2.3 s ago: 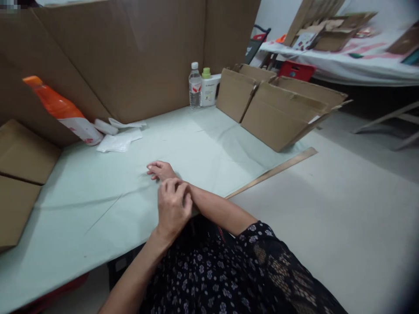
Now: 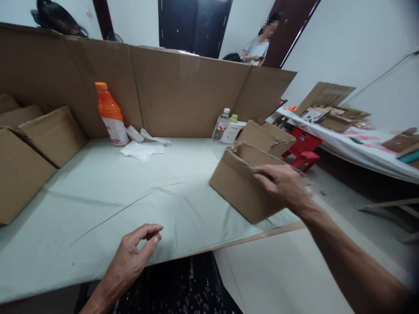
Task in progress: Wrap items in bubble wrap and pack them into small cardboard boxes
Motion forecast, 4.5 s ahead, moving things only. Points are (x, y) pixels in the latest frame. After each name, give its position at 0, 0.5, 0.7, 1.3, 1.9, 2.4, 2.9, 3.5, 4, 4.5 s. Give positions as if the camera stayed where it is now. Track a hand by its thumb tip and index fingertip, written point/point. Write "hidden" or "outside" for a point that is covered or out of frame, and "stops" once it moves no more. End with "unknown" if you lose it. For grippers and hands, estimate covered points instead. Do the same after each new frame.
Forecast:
cardboard box with purple-and-white packs: (252, 183) (172, 168) (173, 167) (178, 170) (171, 156) (176, 154) (185, 156) (191, 160) (173, 159) (165, 153)
bubble wrap sheet: (142, 151) (142, 151) (142, 151) (142, 151) (142, 151) (142, 151) (142, 151) (144, 150) (105, 166) (124, 181)
left hand: (158, 234)/(162, 230) (129, 205)/(127, 192) (148, 189)/(139, 171) (153, 188)/(150, 178) (144, 181)/(139, 163) (145, 182)/(143, 162) (149, 188)/(153, 171) (129, 149)/(130, 149) (96, 162)/(93, 168) unknown
right hand: (252, 174)/(250, 175) (215, 162)/(213, 157) (197, 180)/(198, 169) (198, 187)/(199, 179) (188, 170)/(188, 169) (189, 171)/(191, 170) (202, 169)/(204, 168) (202, 170)/(202, 168) (196, 169)/(195, 166) (170, 198)/(163, 163)

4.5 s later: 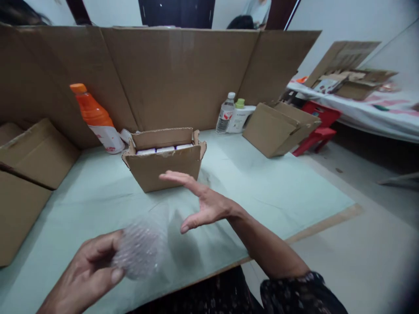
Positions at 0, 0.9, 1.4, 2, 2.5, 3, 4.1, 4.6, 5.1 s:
bubble wrap sheet: (122, 199) (166, 225) (176, 221) (180, 224) (171, 228) (177, 227) (162, 135) (166, 148) (170, 147)
right hand: (179, 231)/(163, 184) (181, 215)/(175, 209) (224, 209)/(219, 202) (208, 215)/(203, 197) (202, 218)/(194, 213) (203, 222)/(194, 220) (187, 134)/(184, 136) (189, 144)/(189, 147) (179, 128)/(183, 142)

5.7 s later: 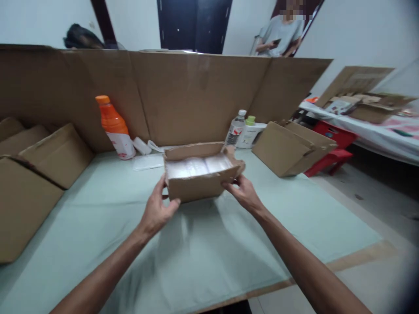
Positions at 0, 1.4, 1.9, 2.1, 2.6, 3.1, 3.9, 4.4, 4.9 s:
cardboard box with purple-and-white packs: (198, 174) (77, 155) stops
cardboard box with white carton: (290, 148) (290, 148) (290, 148) (290, 148) (290, 148) (287, 151) (183, 191) (155, 184) (173, 190)
bubble wrap sheet: (198, 166) (75, 143) hidden hidden hidden hidden hidden hidden (74, 146)
bubble wrap strip: (157, 147) (157, 147) (157, 147) (157, 147) (157, 147) (157, 147) (157, 147) (157, 147) (166, 147)
left hand: (176, 197)/(169, 178) (100, 179)/(64, 179) unknown
right hand: (220, 182)/(221, 176) (125, 193)/(125, 186) (129, 195)/(128, 189) (147, 198)/(145, 192) (229, 168)/(226, 160) (291, 142)/(294, 149) (238, 210)/(238, 187) (199, 207)/(190, 188) (176, 156)/(174, 156)

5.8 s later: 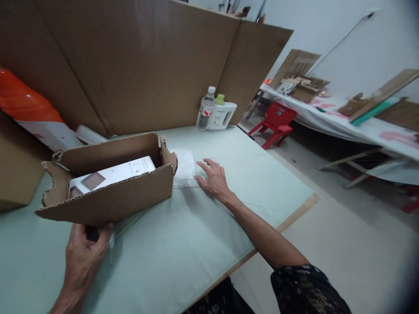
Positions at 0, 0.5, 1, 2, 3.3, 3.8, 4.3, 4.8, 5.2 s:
cardboard box with white carton: (110, 183) (108, 173) (103, 169) stops
bubble wrap strip: (185, 167) (185, 165) (179, 166) (168, 259) (178, 215) (175, 215) (176, 226) (172, 232) (174, 243)
right hand: (195, 177)/(194, 164) (162, 179)/(156, 171) (184, 180)/(181, 175) (181, 178)/(181, 183) (202, 233)/(194, 227) (177, 254)/(170, 248) (188, 263)/(183, 251) (189, 261)/(182, 242) (188, 259)/(181, 245)

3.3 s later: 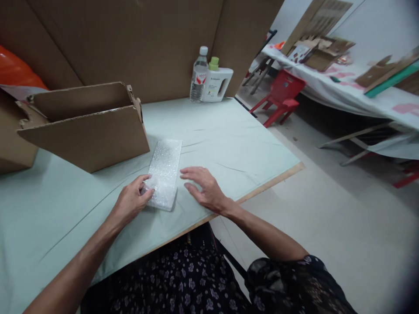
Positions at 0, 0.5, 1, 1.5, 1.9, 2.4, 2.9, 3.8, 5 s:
bubble wrap strip: (164, 173) (160, 171) (161, 180) (158, 184) (158, 191) (158, 192) (159, 192) (148, 180) (129, 115)
left hand: (153, 188)/(151, 177) (144, 204)/(150, 192) (151, 199)/(152, 189) (148, 201)/(152, 190) (150, 210)/(155, 196) (150, 208)/(154, 195) (147, 192)/(150, 182) (93, 164)/(86, 146) (62, 146)/(66, 132)
right hand: (184, 185)/(177, 181) (164, 203)/(159, 199) (173, 209)/(168, 200) (173, 207)/(167, 194) (172, 206)/(167, 195) (171, 201)/(165, 194) (165, 190)/(167, 179) (163, 175)/(161, 171) (129, 117)/(129, 116)

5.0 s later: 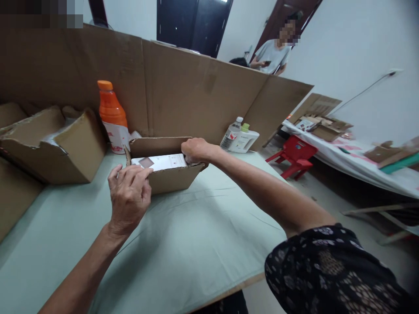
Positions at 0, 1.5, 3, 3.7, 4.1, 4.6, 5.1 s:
cardboard box with white carton: (167, 166) (102, 201) outside stops
bubble wrap strip: (189, 160) (146, 172) hidden hidden hidden hidden hidden
left hand: (145, 179)/(153, 169) (86, 260)/(56, 238) (28, 286)/outside (28, 290)/(21, 271) (30, 301)/(32, 279) (30, 300)/(36, 283) (41, 297)/(48, 278)
right hand: (186, 161)/(184, 159) (153, 198)/(148, 185) (76, 299)/(72, 273) outside/(71, 282) outside/(63, 307) outside/(63, 308) outside

